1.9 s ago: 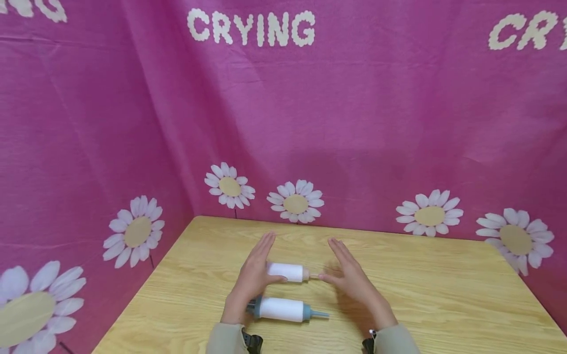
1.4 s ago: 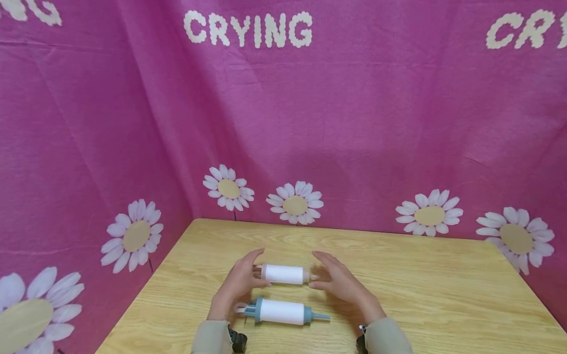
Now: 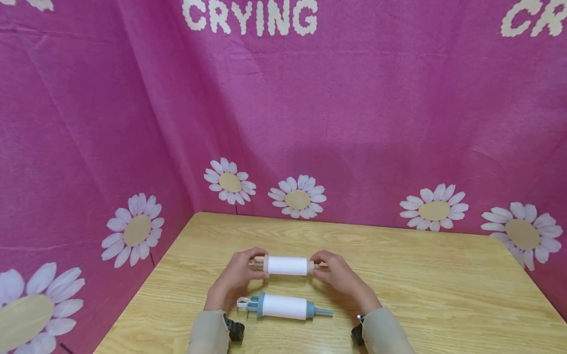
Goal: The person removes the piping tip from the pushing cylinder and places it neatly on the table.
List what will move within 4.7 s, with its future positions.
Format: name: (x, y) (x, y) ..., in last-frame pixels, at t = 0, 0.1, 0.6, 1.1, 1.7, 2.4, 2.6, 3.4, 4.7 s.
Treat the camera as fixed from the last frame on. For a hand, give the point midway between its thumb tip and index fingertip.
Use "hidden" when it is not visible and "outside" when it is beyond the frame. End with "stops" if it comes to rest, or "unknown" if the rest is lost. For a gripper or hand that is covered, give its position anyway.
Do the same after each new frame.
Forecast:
white piping cylinder with pink handle: (285, 265) (285, 266) (294, 265) (311, 268) (336, 271) (348, 274) (348, 274) (344, 273) (337, 272)
pink piping tip: (321, 266) (322, 266) (332, 267) (351, 270) (375, 275) (387, 277) (387, 277) (385, 277) hidden
pink screw ring: (311, 266) (311, 266) (320, 265) (338, 269) (362, 274) (372, 275) (373, 275) (370, 275) (365, 271)
left hand: (274, 260) (273, 260) (280, 259) (296, 260) (315, 265) (325, 266) (325, 265) (323, 264) (318, 261)
right hand: (312, 264) (312, 263) (320, 262) (337, 265) (360, 269) (370, 271) (371, 267) (369, 272) (368, 265)

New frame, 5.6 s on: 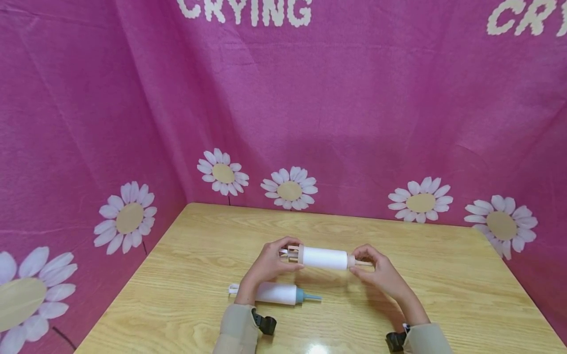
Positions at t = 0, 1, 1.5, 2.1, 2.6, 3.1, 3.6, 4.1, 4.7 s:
white piping cylinder with pink handle: (322, 258) (324, 259) (322, 258) (322, 259) (320, 258) (320, 259) (319, 258) (319, 266) (317, 270)

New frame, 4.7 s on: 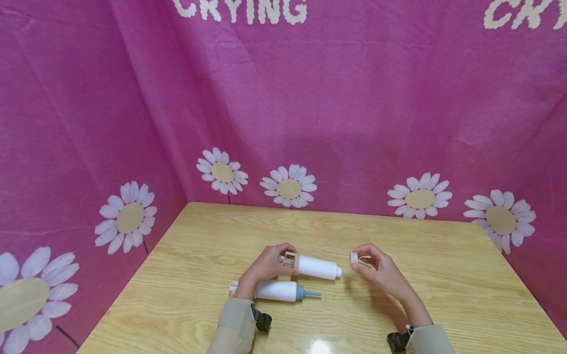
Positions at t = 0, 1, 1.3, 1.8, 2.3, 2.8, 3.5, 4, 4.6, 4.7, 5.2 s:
white piping cylinder with pink handle: (315, 266) (310, 267) (310, 265) (309, 262) (310, 254) stops
pink piping tip: (365, 259) (365, 259) (365, 260) (365, 260) (364, 260) (361, 259) (352, 261) (343, 262) (338, 264) stops
pink screw ring: (353, 258) (354, 260) (354, 260) (353, 259) (353, 260) (350, 260) (341, 261) (332, 263) (329, 263) stops
left hand: (302, 258) (299, 260) (299, 258) (300, 252) (300, 248) (306, 251) (322, 258) (329, 261) stops
right hand: (353, 256) (353, 257) (353, 257) (352, 257) (352, 257) (349, 257) (341, 260) (333, 262) (337, 257) (341, 258) (342, 266)

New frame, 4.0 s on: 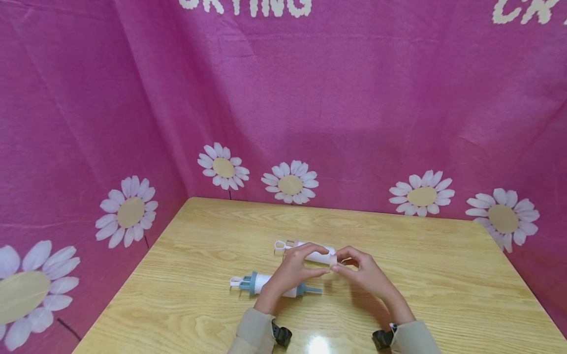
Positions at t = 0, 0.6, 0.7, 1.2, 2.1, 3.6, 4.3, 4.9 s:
pink piping tip: (345, 260) (340, 261) (340, 263) (339, 264) (325, 268) (321, 259) (328, 259) (341, 261)
pink screw ring: (333, 261) (330, 260) (329, 260) (328, 261) (330, 267) (349, 262) (372, 263) (390, 265)
right hand: (334, 259) (339, 254) (343, 255) (343, 263) (339, 263) (349, 257) (371, 258) (389, 260)

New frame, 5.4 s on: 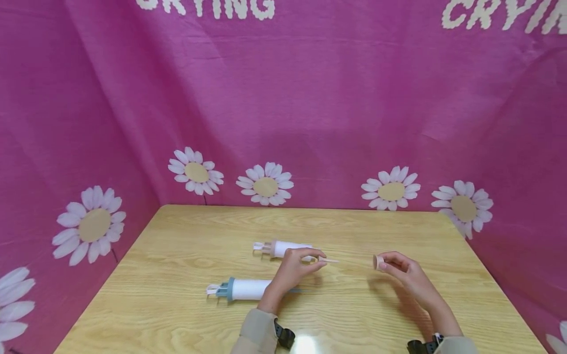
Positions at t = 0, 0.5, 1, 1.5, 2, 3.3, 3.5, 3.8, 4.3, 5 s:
pink piping tip: (328, 260) (337, 260) (339, 260) (341, 262) (342, 262) (352, 265) stops
pink screw ring: (378, 263) (391, 264) (394, 263) (387, 263) (386, 268) stops
left hand: (328, 257) (337, 257) (339, 256) (340, 258) (341, 259) (354, 264) (353, 264) (352, 263) (350, 260) (350, 257)
right hand: (377, 257) (390, 258) (392, 258) (385, 260) stops

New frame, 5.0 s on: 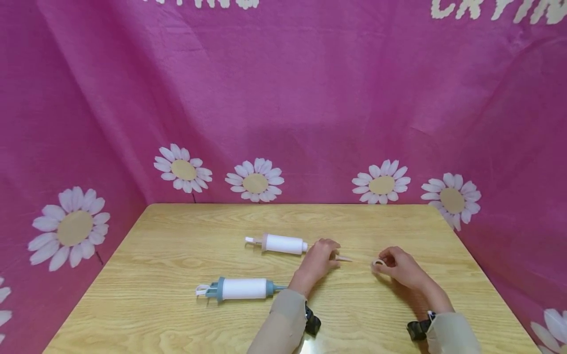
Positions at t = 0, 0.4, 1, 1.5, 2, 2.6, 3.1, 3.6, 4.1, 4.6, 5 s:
white piping cylinder with blue handle and tip: (245, 288) (245, 288) (245, 288) (245, 288) (245, 288) (245, 285) (251, 277) (273, 274) (297, 270) (309, 270) (305, 268)
left hand: (341, 252) (332, 245) (294, 245) (260, 256) (236, 276) (234, 280) (239, 272) (259, 268) (280, 265) (292, 265) (287, 264)
right hand: (375, 259) (367, 248) (329, 251) (291, 260) (274, 277) (273, 280) (280, 273) (299, 271) (322, 268) (334, 268) (333, 256)

